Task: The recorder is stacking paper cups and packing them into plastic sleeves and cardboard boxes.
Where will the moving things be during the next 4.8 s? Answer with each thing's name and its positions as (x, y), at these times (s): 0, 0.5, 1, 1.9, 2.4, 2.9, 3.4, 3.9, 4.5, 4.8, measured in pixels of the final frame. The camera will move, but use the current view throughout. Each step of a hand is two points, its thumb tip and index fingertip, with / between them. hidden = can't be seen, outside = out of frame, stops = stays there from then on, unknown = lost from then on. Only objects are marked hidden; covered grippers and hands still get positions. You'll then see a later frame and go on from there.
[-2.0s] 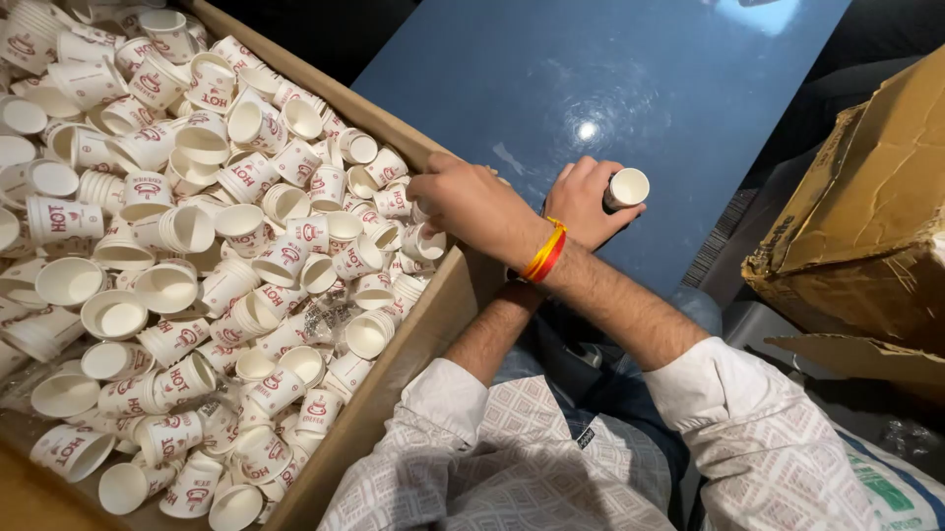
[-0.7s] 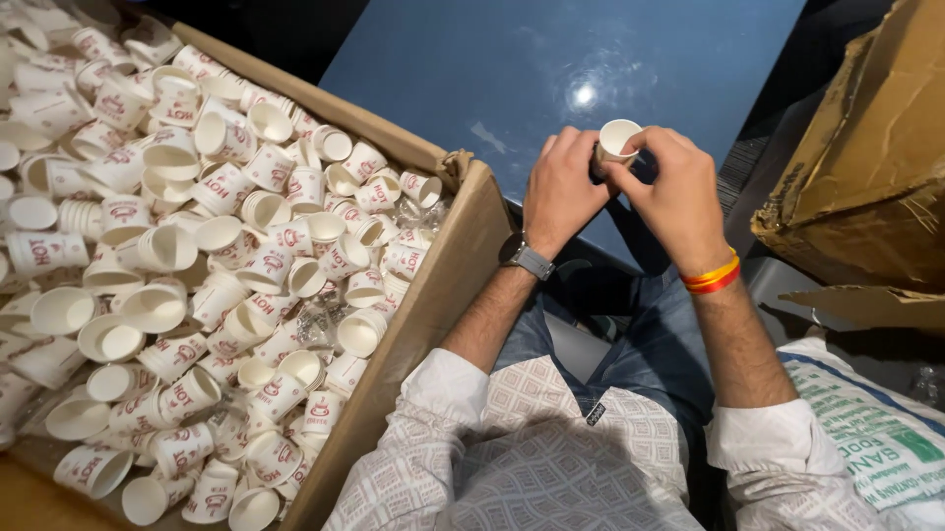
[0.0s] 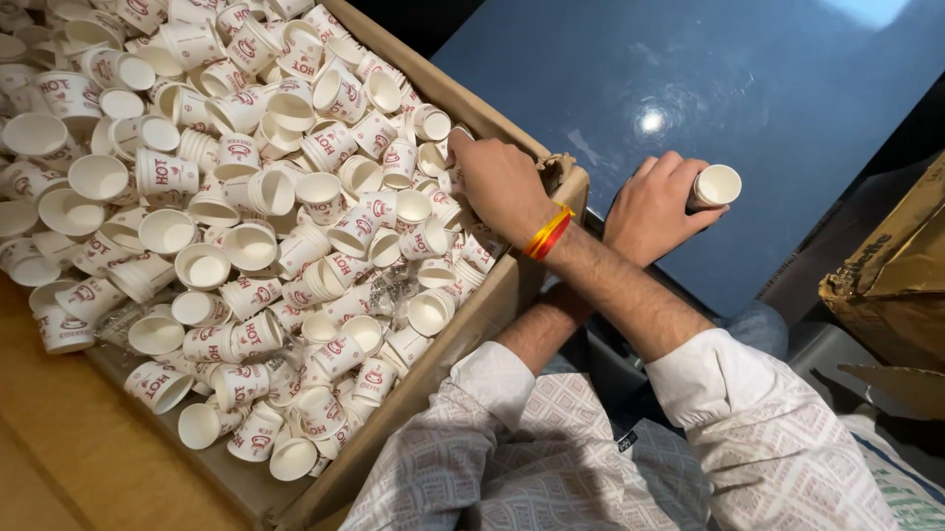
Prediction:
stack of paper cups: (712, 189) (709, 192) (707, 196) (695, 183) (689, 176) (689, 171) (699, 181) (722, 181) (703, 182) (714, 190)
white paper cup with red print: (458, 143) (656, 133) (731, 181) hidden hidden hidden hidden hidden hidden hidden
white paper cup with red print: hidden hidden hidden (644, 163) (734, 163) (739, 170) (719, 173) (730, 177) hidden hidden
white paper cup with red print: hidden hidden hidden hidden hidden hidden hidden hidden (426, 200) (767, 159)
left hand: (722, 214)/(705, 171) (707, 193)/(699, 179) (720, 218)/(709, 177) (718, 208)/(688, 156) (713, 195)/(702, 145) (718, 195)/(689, 143) (704, 209)/(697, 143) (705, 217)/(710, 167) (709, 202)/(691, 157) (717, 213)/(712, 167)
right hand: (458, 177)/(458, 156) (669, 167)/(688, 151) (734, 202)/(726, 173) (670, 147)/(670, 130) (759, 144)/(763, 129) (763, 151)/(776, 135) (699, 202)/(721, 159) (680, 171)/(705, 147) (461, 231)/(457, 214) (766, 188)/(776, 178)

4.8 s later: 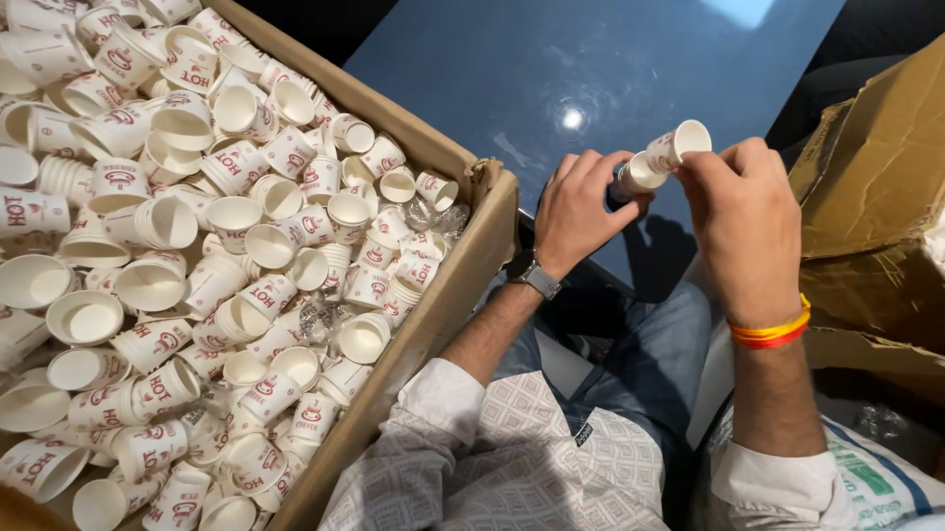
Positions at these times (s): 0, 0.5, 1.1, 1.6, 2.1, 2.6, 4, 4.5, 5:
white paper cup with red print: (678, 148) (648, 157) hidden hidden hidden hidden hidden hidden hidden
white paper cup with red print: hidden hidden hidden (620, 125) (639, 168) hidden hidden hidden hidden
white paper cup with red print: (437, 190) (437, 190) (437, 190) (437, 190) (437, 190) (386, 184) hidden hidden hidden
white paper cup with red print: hidden hidden hidden hidden hidden hidden hidden (576, 150) (684, 155)
left hand: (639, 201)/(630, 157) (635, 198)/(619, 153) (632, 189)/(610, 147) (644, 200)/(625, 156) (637, 199)/(623, 154) (636, 202)/(618, 157) (630, 200)/(610, 155) (632, 215)/(596, 152) (648, 210)/(629, 157)
right hand: (680, 175)/(687, 164) (654, 177)/(659, 174) (367, 231)/(344, 200) (643, 161)/(649, 147) (646, 184)/(641, 152) (412, 186)/(409, 185) (406, 194)/(406, 196) (593, 183)/(586, 160) (685, 182)/(695, 164)

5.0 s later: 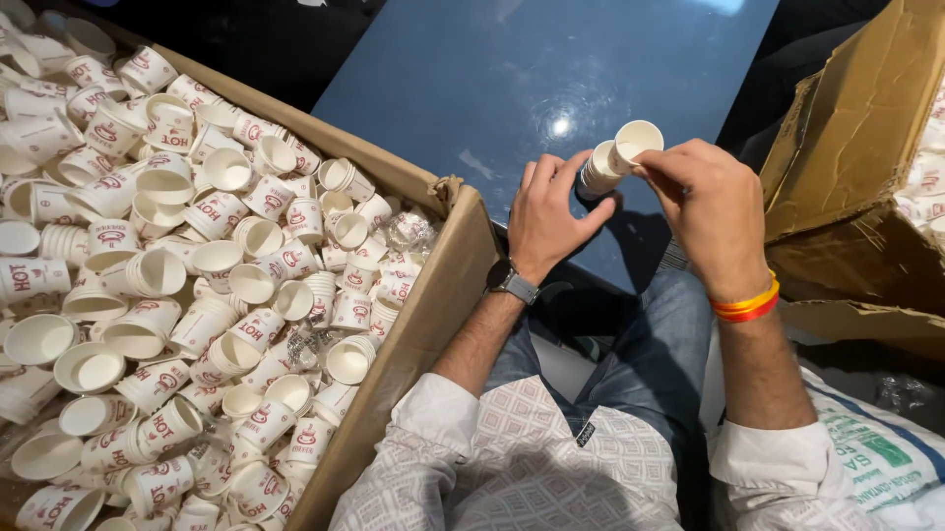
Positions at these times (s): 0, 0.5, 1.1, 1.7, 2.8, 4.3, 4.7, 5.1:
stack of paper cups: (600, 170) (613, 158) (619, 162) (612, 163) (618, 164) (606, 157) (621, 134) (610, 161)
white paper cup with red print: hidden hidden (338, 181) (612, 152) hidden hidden hidden hidden
white paper cup with red print: hidden hidden hidden hidden hidden hidden (446, 134) (637, 135)
left hand: (612, 203)/(587, 153) (605, 195)/(579, 155) (602, 198)/(577, 156) (598, 199)/(583, 158) (608, 195)/(583, 156) (590, 198)/(565, 156) (595, 194)/(571, 148) (604, 195)/(581, 159)
right hand: (637, 171)/(643, 153) (418, 238)/(425, 227) (355, 201)/(358, 189) (602, 172)/(610, 139) (627, 145)/(630, 131) (342, 240)/(343, 243) (470, 136)/(463, 106) (647, 116)/(657, 103)

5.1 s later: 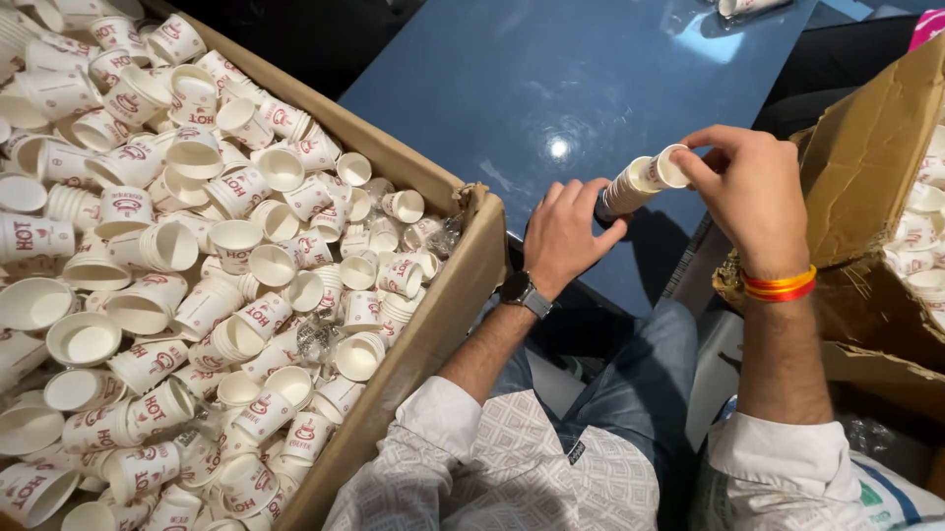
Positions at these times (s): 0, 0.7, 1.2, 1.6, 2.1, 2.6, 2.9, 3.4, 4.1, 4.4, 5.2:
stack of paper cups: (628, 189) (633, 171) (650, 173) (634, 187) (639, 172) (636, 173) (651, 172) stops
clear plastic sleeve: (437, 232) (437, 232) (437, 232) (437, 232) (437, 232) (388, 193) (599, 287) (660, 390) (624, 371) (618, 346) (611, 389)
white paper cup with red print: hidden hidden (414, 173) (683, 162) hidden hidden hidden hidden hidden hidden hidden
left hand: (624, 221)/(606, 184) (613, 213)/(597, 174) (620, 213)/(600, 179) (625, 222)/(608, 185) (616, 218)/(597, 180) (614, 219)/(592, 171) (588, 230)/(602, 206) (629, 375)/(636, 373) (631, 363)/(622, 353) (623, 350)/(621, 335) (607, 430)/(649, 374)
right hand: (678, 151)/(689, 140) (385, 201)/(386, 194) (443, 182)/(449, 147) (689, 193)/(694, 171) (438, 226)/(434, 221) (444, 204)/(428, 190) (670, 322)/(660, 296) (708, 412)/(695, 393) (664, 376)/(681, 346) (639, 389)/(651, 374) (632, 401)/(636, 385)

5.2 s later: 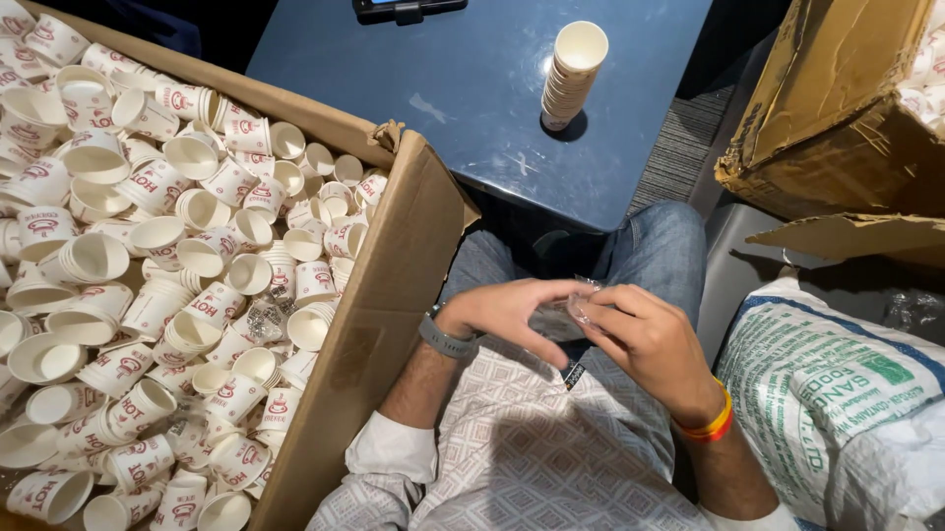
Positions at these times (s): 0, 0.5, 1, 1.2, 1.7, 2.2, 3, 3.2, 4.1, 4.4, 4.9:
stack of paper cups: (571, 75) (571, 75) (571, 75) (571, 75) (560, 78) (569, 196) (573, 223) (572, 221) (536, 233) (558, 231) (590, 225)
clear plastic sleeve: (563, 316) (578, 311) (560, 358) (552, 286) (500, 239) (522, 241) (524, 246) (524, 246) hidden hidden (518, 300)
left hand: (563, 357)/(601, 293) (573, 322)/(598, 288) (576, 383)/(610, 334) (573, 317)/(582, 263) (532, 239)/(502, 198) (551, 253)/(515, 189) (555, 261)/(525, 205) (557, 264)/(529, 207) (563, 268)/(530, 216) (554, 288)/(537, 217) (531, 342)/(534, 300)
right hand: (580, 323)/(580, 307) (589, 335)/(580, 303) (582, 387)/(547, 342) (587, 288)/(581, 243) (524, 115)/(560, 66) (523, 246)/(541, 183) (526, 262)/(543, 205) (526, 263)/(543, 208) (526, 275)/(548, 219) (563, 263)/(597, 208) (593, 253)/(630, 199)

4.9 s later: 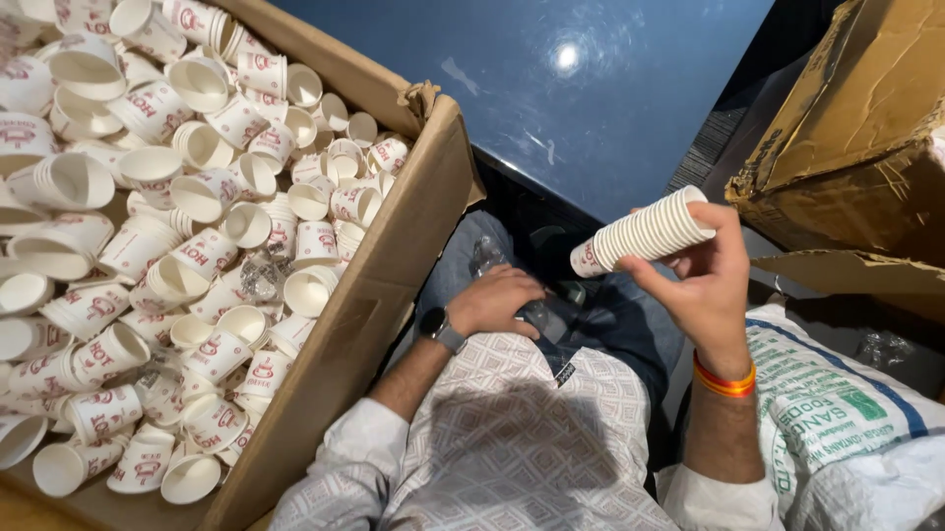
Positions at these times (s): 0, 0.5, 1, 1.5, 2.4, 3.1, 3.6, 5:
stack of paper cups: (642, 233) (753, 199) (700, 128) (700, 128) (700, 128) (678, 122) (735, 177) (596, 245)
clear plastic sleeve: (524, 295) (583, 286) (665, 471) (627, 315) (678, 409) (594, 238) (583, 226) (579, 267)
left hand: (533, 340)/(542, 298) (587, 289)/(545, 292) (714, 517)/(707, 468) (639, 325)/(630, 296) (709, 512)/(695, 327) (609, 248)/(603, 195) (594, 236)/(584, 181) (621, 258)/(594, 208)
right hand: (627, 262)/(678, 212) (715, 221)/(805, 190) (628, 181)/(753, 100) (665, 315)/(668, 304) (729, 422)/(760, 386) (627, 146)/(731, 62) (644, 225)/(742, 110) (568, 276)/(584, 205)

